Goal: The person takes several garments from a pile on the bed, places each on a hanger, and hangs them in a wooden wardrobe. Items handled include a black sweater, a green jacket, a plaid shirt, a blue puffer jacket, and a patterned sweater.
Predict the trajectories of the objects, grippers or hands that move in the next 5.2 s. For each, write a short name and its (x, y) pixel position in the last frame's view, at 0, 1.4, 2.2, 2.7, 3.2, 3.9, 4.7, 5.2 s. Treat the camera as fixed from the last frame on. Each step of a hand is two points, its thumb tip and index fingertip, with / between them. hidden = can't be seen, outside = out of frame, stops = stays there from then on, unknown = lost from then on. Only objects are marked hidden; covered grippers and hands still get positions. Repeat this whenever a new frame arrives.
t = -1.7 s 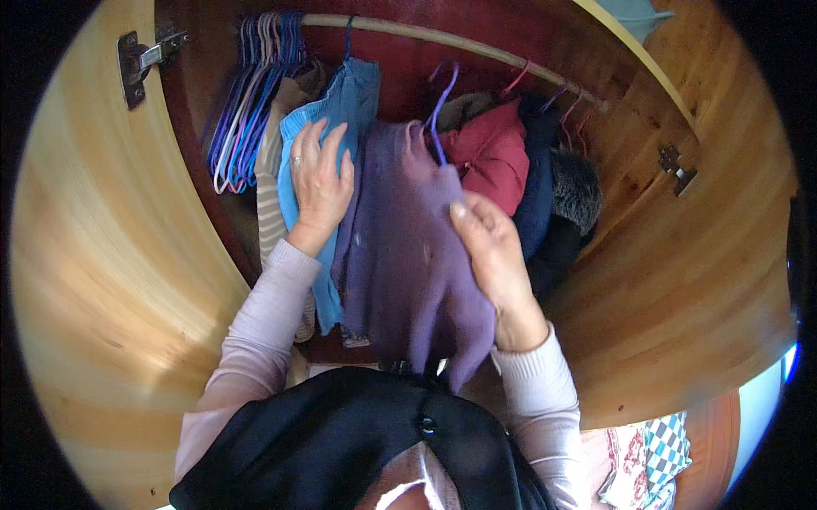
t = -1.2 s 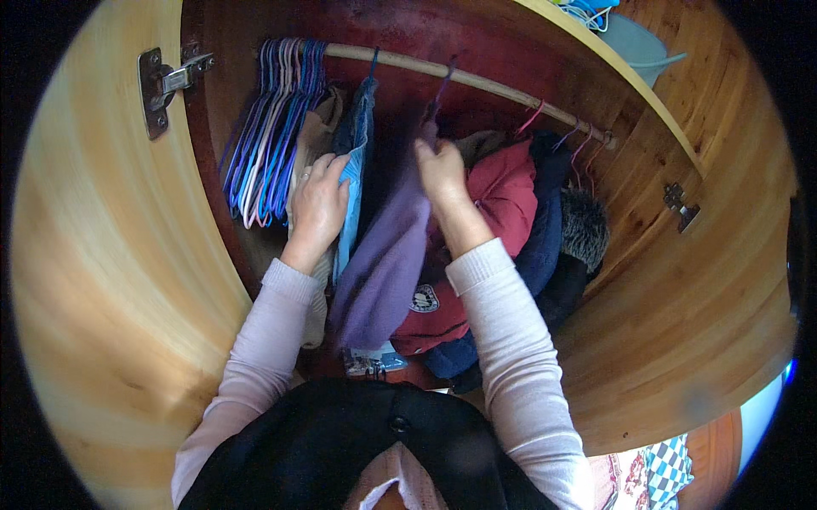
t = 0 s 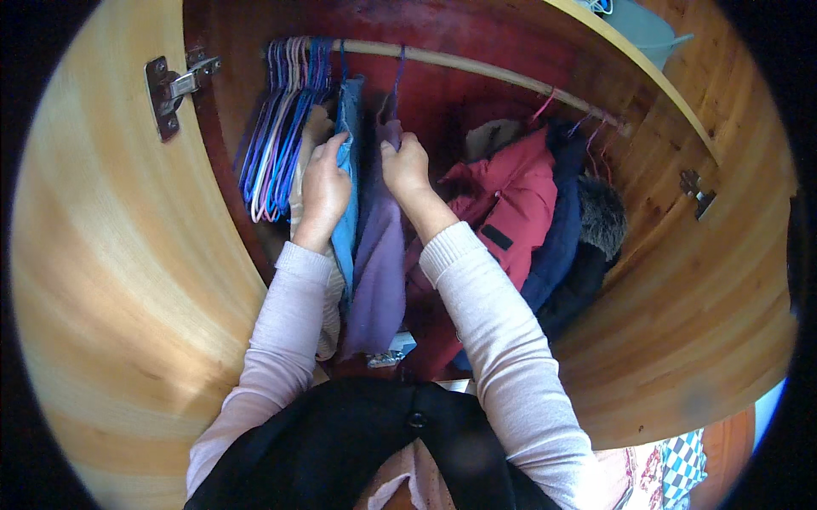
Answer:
left hand: (331, 168)/(343, 134) (554, 493)/(562, 506) outside outside outside outside outside unknown
right hand: (383, 140)/(396, 137) (510, 468)/(508, 466) outside outside outside outside outside outside

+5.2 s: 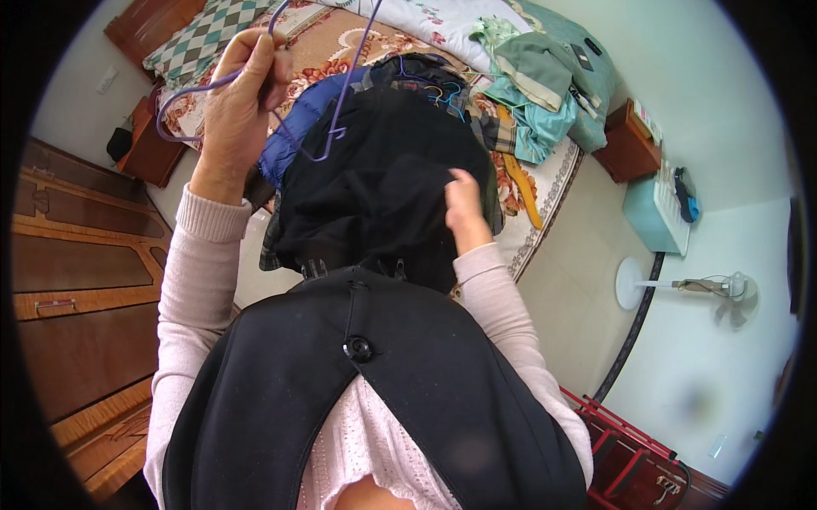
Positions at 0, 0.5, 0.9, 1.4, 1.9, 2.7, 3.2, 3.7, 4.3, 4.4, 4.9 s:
black sweater: (370, 217) (382, 225) (382, 225) (391, 227) (435, 161) (620, 230) (584, 188) (602, 166) (592, 154) (599, 163) (652, 267)
lavender clothes hanger: (300, 70) (390, 135) (429, 163) (430, 97) (439, 101) stops
left hand: (265, 45)/(289, 44) (356, 120)/(366, 125) (387, 147)/(397, 155) (358, 209)/(357, 196) (364, 75)/(397, 70) (592, 221)/(611, 154) (594, 40)/(607, 44) outside outside outside (712, 60)/(724, 71)
right hand: (446, 179)/(443, 168) (418, 203)/(441, 166) (420, 217)/(403, 187) (424, 172)/(447, 135) (556, 192)/(541, 168) (726, 212)/(699, 171) (649, 262)/(667, 217) (747, 238)/(758, 224) (721, 215)/(720, 208) (724, 237)/(723, 227) (700, 381)/(710, 355)

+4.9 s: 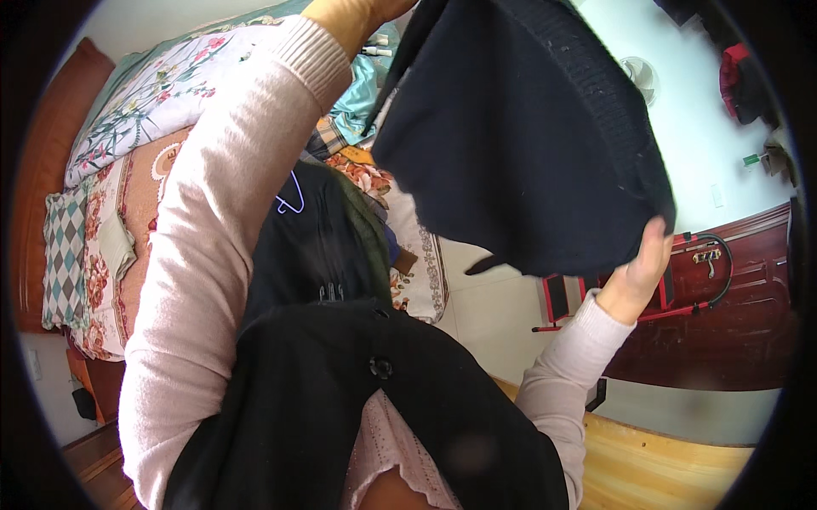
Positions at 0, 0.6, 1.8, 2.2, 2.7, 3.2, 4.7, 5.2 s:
black sweater: (523, 153) (329, 231) (292, 244) (286, 242) (300, 236) (316, 232) (334, 219) (343, 220)
lavender clothes hanger: (291, 194) (291, 194) (221, 161) (234, 154) (244, 118) (263, 210) (291, 172) (319, 163)
left hand: outside (253, 240)/(266, 248) (295, 282)/(295, 271) (299, 285)/(306, 275) (295, 283)/(298, 266) (275, 265)/(290, 270) (286, 219)/(283, 212) (306, 213)/(297, 207)
right hand: (646, 212)/(639, 180) (308, 293)/(298, 280) (268, 201)/(276, 198) (281, 184)/(282, 179) (264, 116)/(260, 111) (324, 248)/(328, 225) (314, 256)/(320, 246) (336, 233)/(340, 231)

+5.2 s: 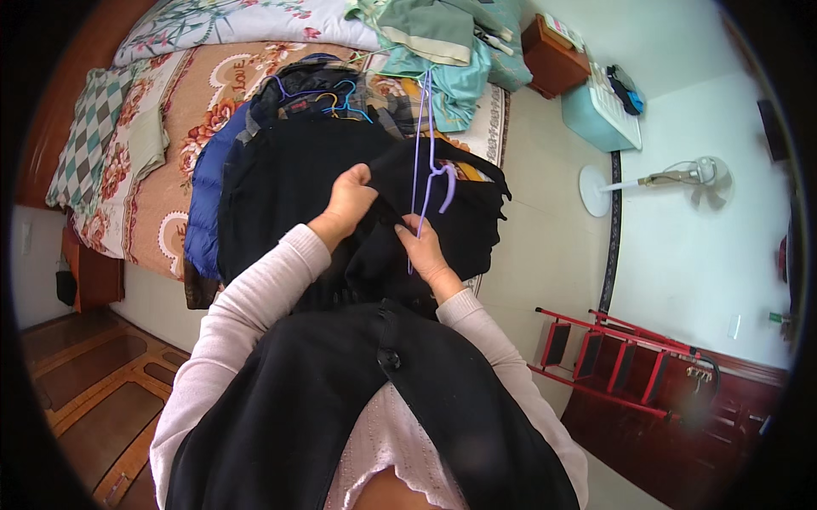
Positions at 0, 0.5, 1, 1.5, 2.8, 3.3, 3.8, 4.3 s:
black sweater: (408, 217) (421, 238) (431, 221) (404, 229) (397, 247) (404, 251) (428, 256) (434, 260)
lavender clothes hanger: (425, 172) (544, 173) (544, 164) (481, 264) (464, 226) (479, 276) (440, 210) (452, 222)
left hand: (372, 197)/(365, 189) (397, 183)/(407, 166) (426, 151)/(430, 148) (369, 127)/(369, 123) (442, 161)/(436, 153) (464, 210)/(456, 206) (414, 183)/(402, 179) (445, 212)/(434, 202)
right hand: (396, 228)/(400, 225) (490, 210)/(485, 199) (509, 213)/(503, 210) (506, 339)/(468, 320) (449, 244)/(430, 247) (424, 226)/(440, 214) (517, 255)/(519, 247) (502, 247)/(509, 236)

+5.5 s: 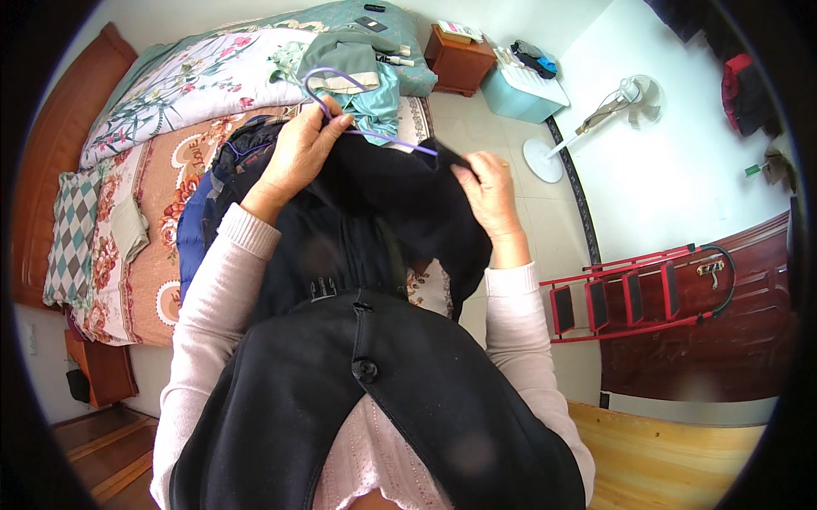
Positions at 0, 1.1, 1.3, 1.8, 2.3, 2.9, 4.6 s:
black sweater: (396, 204) (419, 191) (418, 181) (406, 195) (440, 179) (428, 164) (405, 186)
lavender clothes hanger: (357, 127) (516, 145) (538, 151) (503, 137) (458, 71) (426, 58) (414, 92)
left hand: (346, 120)/(338, 119) (324, 112)/(323, 117) (318, 93)/(310, 115) (326, 100)/(324, 109) (347, 92)/(332, 89) (322, 84)/(306, 85) (351, 87)/(342, 91)
right hand: (453, 170)/(463, 159) (546, 175)/(555, 175) (554, 175)/(563, 174) (522, 166)/(533, 165) (547, 142)/(560, 129) (566, 145)/(569, 155) (475, 130)/(485, 120)

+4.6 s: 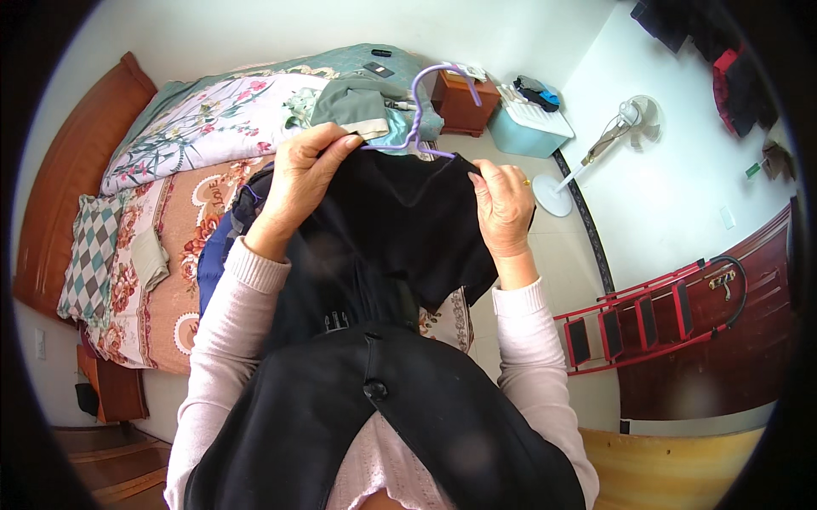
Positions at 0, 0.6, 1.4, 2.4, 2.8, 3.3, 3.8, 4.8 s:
black sweater: (408, 229) (435, 149) (399, 200) (252, 384) (256, 430) (375, 487) outside outside
lavender clothes hanger: (412, 143) (593, 48) (429, 42) (223, 216) (117, 263) outside outside hidden
left hand: (356, 142)/(349, 144) (336, 72)/(312, 13) (367, 150)/(363, 151) (119, 345)/(89, 334) (131, 452)/(117, 439) unknown
right hand: (471, 174)/(479, 164) (604, 115)/(609, 109) (395, 122)/(414, 116) (419, 227)/(325, 256) (314, 186)/(259, 206) (345, 447)/(332, 464) outside unknown

